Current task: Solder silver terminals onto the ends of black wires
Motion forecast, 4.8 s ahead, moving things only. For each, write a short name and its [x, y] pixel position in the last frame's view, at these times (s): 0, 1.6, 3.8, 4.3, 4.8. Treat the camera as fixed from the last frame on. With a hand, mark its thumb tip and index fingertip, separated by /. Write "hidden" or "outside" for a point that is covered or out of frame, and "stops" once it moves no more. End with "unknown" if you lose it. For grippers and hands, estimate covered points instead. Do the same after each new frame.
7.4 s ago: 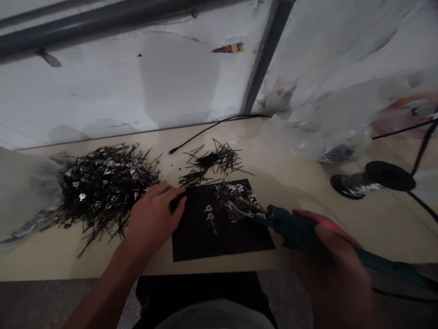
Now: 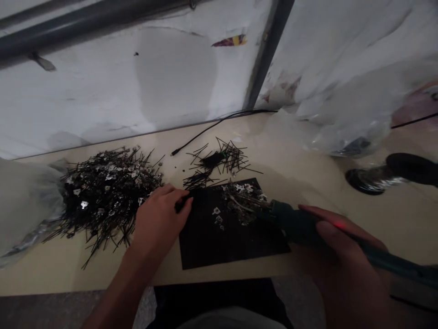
green soldering iron: [328, 236] [310, 298] hidden hidden [337, 238]
short black wire: [193, 193] [212, 234] stops
left hand: [186, 198]/[188, 196] [200, 234]/[203, 245] stops
right hand: [308, 214]/[302, 209] [294, 290]/[270, 259] unknown

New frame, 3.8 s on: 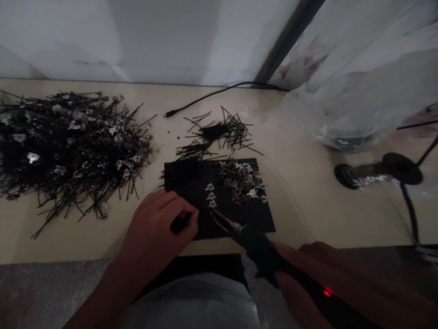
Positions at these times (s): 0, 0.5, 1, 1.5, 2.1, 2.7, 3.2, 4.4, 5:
green soldering iron: hidden hidden [330, 221] [328, 220] [336, 211] [315, 204] [334, 216] [349, 298] [350, 302]
short black wire: hidden hidden hidden hidden hidden hidden [184, 195] [198, 202] [199, 203]
left hand: [189, 208]/[190, 217] [190, 208]/[191, 218] [189, 207]/[190, 216] [104, 166]/[103, 156] [175, 185]/[176, 189] [173, 183]/[174, 185] [172, 195]/[176, 202] [188, 205]/[189, 211] [189, 205]/[189, 211]

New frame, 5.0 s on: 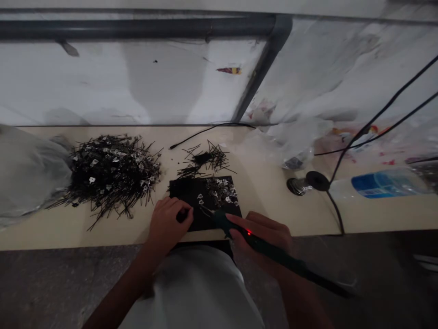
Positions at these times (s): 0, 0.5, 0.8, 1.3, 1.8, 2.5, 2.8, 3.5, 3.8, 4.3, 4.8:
green soldering iron: [253, 241] [252, 239] [252, 238] [250, 235] [259, 210] [264, 207] [264, 206] [270, 205] [269, 206] [255, 227] [250, 227]
short black wire: hidden hidden hidden hidden hidden hidden hidden [186, 168] [183, 168] [188, 201] [193, 200]
left hand: [189, 208]/[189, 212] [188, 208]/[189, 212] [188, 208]/[188, 213] [187, 208]/[188, 212] [187, 206]/[188, 211] [179, 204]/[181, 210] [133, 185]/[121, 169] [180, 168]/[179, 173] [178, 168]/[178, 170] [179, 202]/[184, 203] [186, 200]/[188, 205]
right hand: [234, 226]/[226, 216] [231, 224]/[224, 216] [231, 224]/[225, 215] [231, 223]/[224, 214] [247, 200]/[244, 195] [252, 196]/[249, 191] [252, 195]/[249, 191] [260, 193]/[254, 189] [260, 194]/[253, 190] [237, 219]/[230, 207] [233, 214]/[226, 205]

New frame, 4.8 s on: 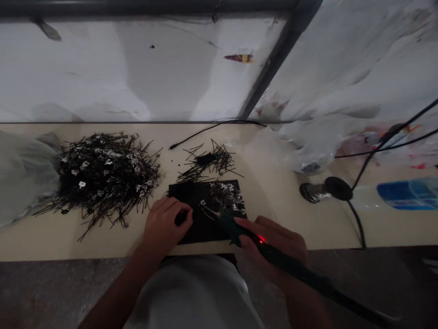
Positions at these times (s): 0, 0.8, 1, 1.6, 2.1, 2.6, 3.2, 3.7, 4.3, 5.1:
green soldering iron: [264, 249] [262, 251] [261, 251] [259, 252] [259, 252] [260, 251] [261, 250] [268, 250] [282, 217] [283, 211]
left hand: [187, 208]/[189, 213] [188, 207]/[189, 211] [188, 207]/[189, 211] [188, 207]/[189, 211] [188, 207]/[189, 212] [188, 207]/[189, 211] [189, 206]/[189, 212] [188, 207]/[189, 211] [186, 206]/[189, 209] [117, 195]/[126, 185]
right hand: [242, 230]/[235, 220] [240, 234]/[232, 221] [238, 234]/[230, 219] [237, 235]/[230, 222] [239, 232]/[232, 222] [238, 232]/[232, 221] [239, 231]/[233, 220] [246, 232]/[241, 220] [271, 204]/[261, 199] [275, 198]/[265, 193]

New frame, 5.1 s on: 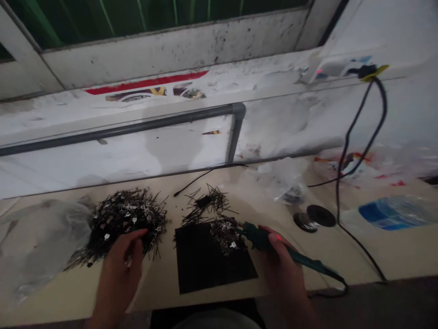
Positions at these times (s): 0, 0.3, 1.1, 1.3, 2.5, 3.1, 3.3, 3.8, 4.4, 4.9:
green soldering iron: [279, 247] [281, 245] [285, 243] stops
silver terminal: hidden hidden hidden hidden [199, 256] [202, 255] [205, 253] [211, 249] [209, 251] [207, 252]
left hand: [140, 241]/[146, 232] [205, 241]/[210, 229] [203, 257]/[211, 248] [205, 252]/[210, 248] [196, 263]/[197, 257] [203, 254]/[200, 253] [204, 253]/[202, 256] [208, 250]/[208, 250] [215, 242]/[216, 245] [205, 240]/[204, 244]
right hand: [268, 233]/[262, 229] [273, 230]/[265, 227] [279, 228]/[270, 224] [278, 228]/[270, 224] [281, 229]/[272, 226] stops

